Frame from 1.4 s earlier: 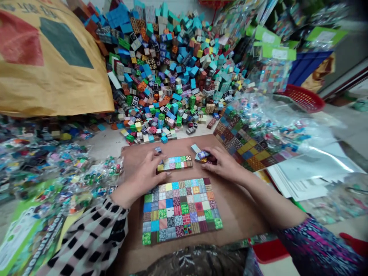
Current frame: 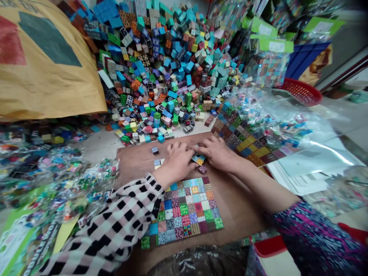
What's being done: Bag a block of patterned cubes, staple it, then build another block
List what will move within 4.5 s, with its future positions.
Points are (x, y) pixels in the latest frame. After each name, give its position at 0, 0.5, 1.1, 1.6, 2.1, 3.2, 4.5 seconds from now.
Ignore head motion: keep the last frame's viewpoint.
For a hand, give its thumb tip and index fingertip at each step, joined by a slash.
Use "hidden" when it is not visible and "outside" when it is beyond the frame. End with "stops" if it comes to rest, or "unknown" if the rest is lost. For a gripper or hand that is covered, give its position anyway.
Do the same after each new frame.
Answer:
blue and purple cube pair: (196, 149) (197, 151) (202, 148) (203, 145) stops
left hand: (195, 164)/(193, 156) (195, 165)/(193, 157) (198, 157)/(194, 156) (193, 160)/(192, 157) (196, 160)/(194, 159) (190, 156)/(190, 154) (180, 168)/(181, 156)
right hand: (205, 154)/(191, 149) (201, 150)/(194, 147) (205, 150)/(196, 147) (208, 153)/(199, 152) (209, 162)/(200, 156) (208, 164)/(201, 157) (202, 164)/(201, 156)

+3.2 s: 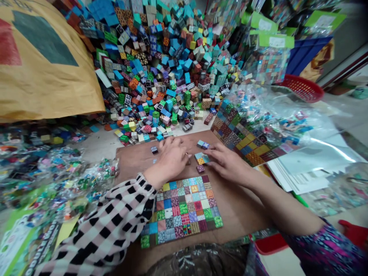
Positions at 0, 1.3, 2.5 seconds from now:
left hand: (189, 155)/(189, 153) (179, 167)/(179, 155) (192, 163)/(189, 155)
right hand: (207, 163)/(199, 156) (201, 163)/(199, 155) (207, 161)/(198, 147)

